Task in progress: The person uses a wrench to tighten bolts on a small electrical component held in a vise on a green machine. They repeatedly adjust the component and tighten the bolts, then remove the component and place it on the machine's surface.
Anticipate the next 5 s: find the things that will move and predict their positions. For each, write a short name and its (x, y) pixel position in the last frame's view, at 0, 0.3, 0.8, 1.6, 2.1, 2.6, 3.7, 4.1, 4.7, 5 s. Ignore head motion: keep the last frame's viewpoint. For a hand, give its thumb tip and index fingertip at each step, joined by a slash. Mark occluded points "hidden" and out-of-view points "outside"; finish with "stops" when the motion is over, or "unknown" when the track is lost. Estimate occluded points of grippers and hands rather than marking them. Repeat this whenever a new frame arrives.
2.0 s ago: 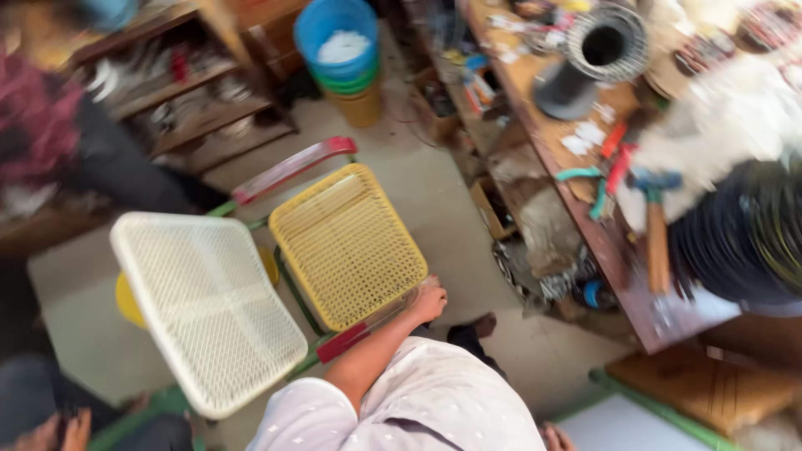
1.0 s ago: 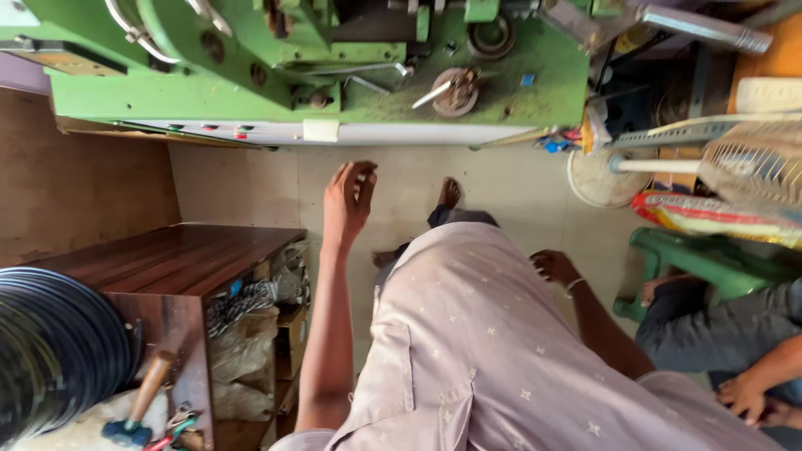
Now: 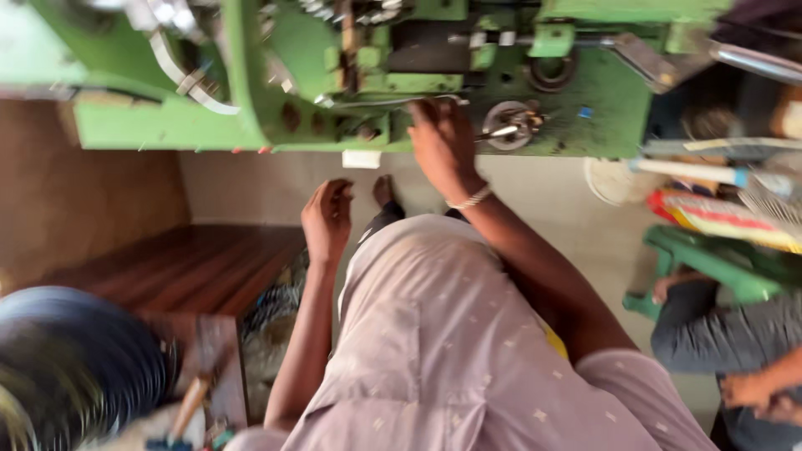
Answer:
round metal fixture with rods: (510, 125) (510, 125) (546, 124) (555, 131) (547, 135) (549, 130) (552, 129) (546, 135) stops
small L-shaped hex key: (499, 153) (532, 161) (584, 173) (570, 169) (562, 171) (565, 166) (633, 125) (592, 129) (594, 132) (591, 137)
left hand: (345, 188)/(347, 184) (404, 173)/(405, 168) (555, 141)/(565, 111) (555, 149)/(575, 115) (550, 151)/(568, 115) (549, 149)/(570, 110) (562, 149)/(585, 107) (561, 158)/(586, 112) (552, 160)/(583, 123) (552, 161)/(584, 125)
right hand: (412, 130)/(413, 105) (450, 150)/(435, 117) (589, 156)/(585, 148) (570, 142)/(563, 145) (560, 145)/(551, 146) (562, 144)/(554, 145) (652, 137)/(643, 143) (612, 133)/(600, 143) (612, 137)/(596, 156) (605, 137)/(597, 142)

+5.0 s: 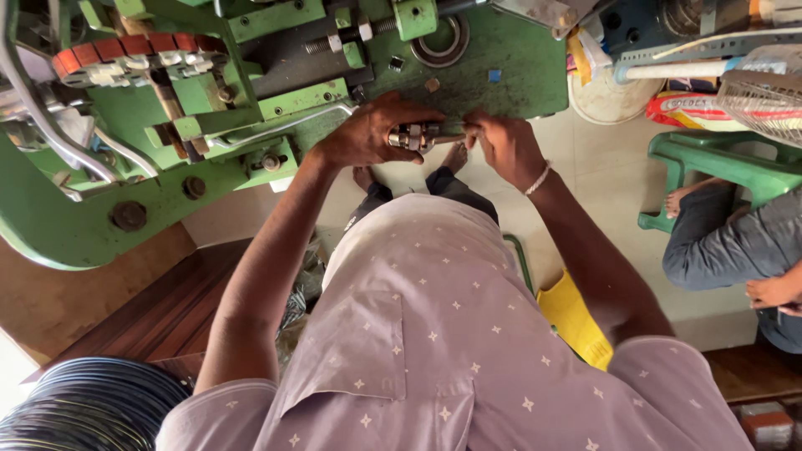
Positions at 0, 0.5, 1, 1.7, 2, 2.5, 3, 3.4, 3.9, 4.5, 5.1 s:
round metal fixture with rods: (414, 137) (412, 135) (414, 132) (382, 142) stops
small L-shaped hex key: (451, 128) (449, 125) (448, 116) (458, 101) (458, 101) (434, 107) (413, 111) (414, 107) hidden hidden hidden
left hand: (419, 165)/(441, 117) (418, 168)/(439, 118) (422, 163)/(428, 108) (395, 155)/(374, 122) (393, 158)/(374, 128) (379, 162)/(377, 126) (379, 162)/(370, 127) (377, 161)/(366, 126) (378, 160)/(368, 124) (382, 159)/(371, 122) (385, 158)/(371, 122)
right hand: (471, 120)/(468, 125) (471, 134)/(465, 122) (489, 108)/(476, 101) (450, 129)/(445, 124) (413, 132)/(413, 141) (425, 106)/(423, 92) (406, 112)/(406, 106) (407, 113)/(410, 107) (407, 116)/(403, 107) (415, 111)/(418, 106) (401, 138)/(400, 119)

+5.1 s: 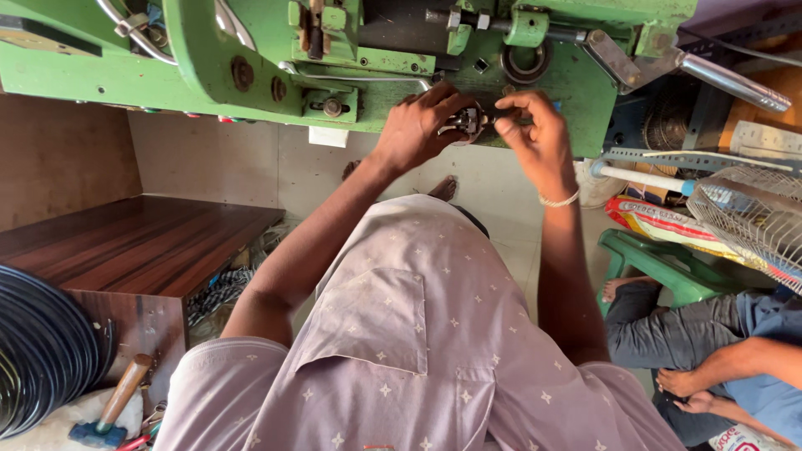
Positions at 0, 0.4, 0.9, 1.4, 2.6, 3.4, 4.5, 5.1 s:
round metal fixture with rods: (467, 121) (472, 121) (472, 121) (478, 123) (505, 178) (455, 122) (465, 122) (469, 121)
left hand: (464, 138)/(471, 100) (471, 135)/(475, 105) (467, 136)/(483, 112) (465, 140)/(472, 97) (472, 164)/(482, 185) (443, 135)/(450, 102) (468, 141)/(468, 97) (467, 139)/(470, 101)
right hand: (497, 122)/(501, 106) (500, 129)/(503, 114) (511, 164)/(510, 157) (501, 137)/(511, 113) (522, 125)/(527, 115) (476, 138)/(486, 125) (478, 129)/(472, 138) (587, 113)/(574, 112)

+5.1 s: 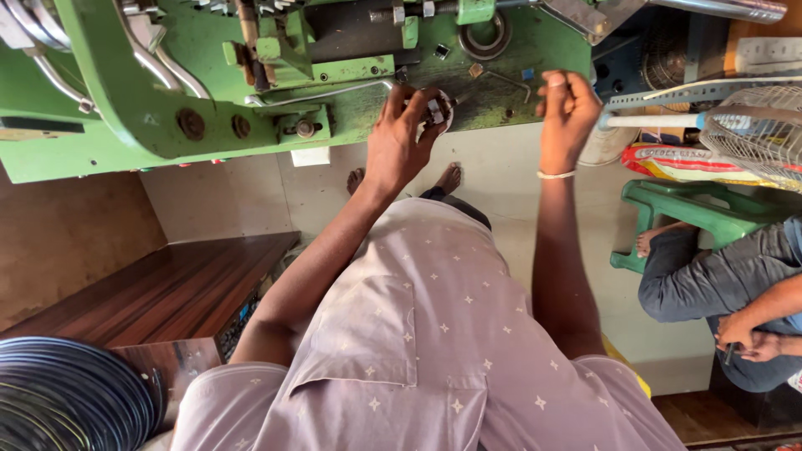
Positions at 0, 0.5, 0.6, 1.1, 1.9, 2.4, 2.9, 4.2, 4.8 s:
small dark square insert: (441, 51) hidden hidden hidden (491, 136) (460, 131) (447, 149) hidden hidden
left hand: (439, 129)/(433, 92) (437, 139)/(392, 76) (434, 138)/(388, 80) (426, 144)/(386, 90) (439, 141)/(402, 85) (435, 145)/(421, 126) (448, 163)/(449, 130) (458, 155)/(453, 143) (380, 109)/(400, 130)
right hand: (556, 76)/(544, 78) (461, 74)/(443, 52) (463, 72)/(444, 53) (476, 58)/(446, 44) (497, 137)/(493, 132) (464, 134)/(472, 128) (457, 153)/(459, 156) (475, 149)/(477, 140) (456, 130)/(465, 130)

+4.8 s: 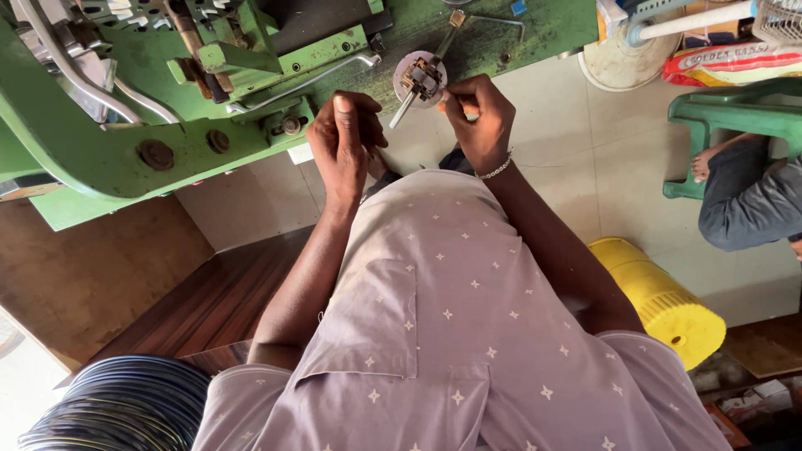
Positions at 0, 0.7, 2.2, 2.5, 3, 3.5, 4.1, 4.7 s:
round metal fixture with rods: (420, 79) (420, 79) (425, 78) (423, 79) (417, 80) (396, 88) (367, 85) (394, 87)
small tan square insert: hidden hidden (444, 75) outside outside stops
left hand: (343, 96)/(376, 110) (318, 107)/(370, 111) (434, 114)/(403, 46) (404, 80)/(394, 48) (419, 101)/(406, 69) (384, 105)/(375, 88) (369, 100)/(347, 69) (408, 114)/(376, 74)
right hand: (446, 92)/(455, 90) (448, 93)/(455, 92) (442, 77)/(463, 64) outside (477, 22)/(475, 11) (463, 28)/(455, 25) (408, 80)/(407, 86) (428, 45)/(426, 42)

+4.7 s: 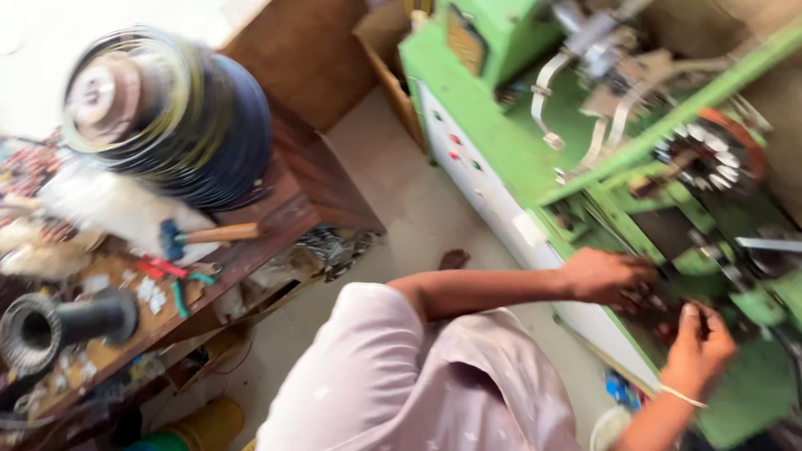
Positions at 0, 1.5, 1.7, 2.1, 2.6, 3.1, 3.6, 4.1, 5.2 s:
round metal fixture with rods: (649, 298) (636, 248) (641, 233) (697, 241) (678, 244) (672, 242) (689, 256) (685, 252) (682, 261)
left hand: (631, 316)/(657, 282) (617, 265)/(645, 247) (628, 242)/(645, 224) (676, 245)/(712, 229) (664, 247)/(688, 228) (659, 246)/(675, 224) (674, 265)/(700, 233) (669, 251)/(704, 246) (654, 266)/(689, 261)
right hand: (687, 314)/(682, 308) (686, 310)/(682, 305) (685, 319)/(669, 315) outside outside (790, 447)/(796, 422) (683, 270)/(677, 261) (689, 263)/(674, 264) (693, 255)/(687, 256)

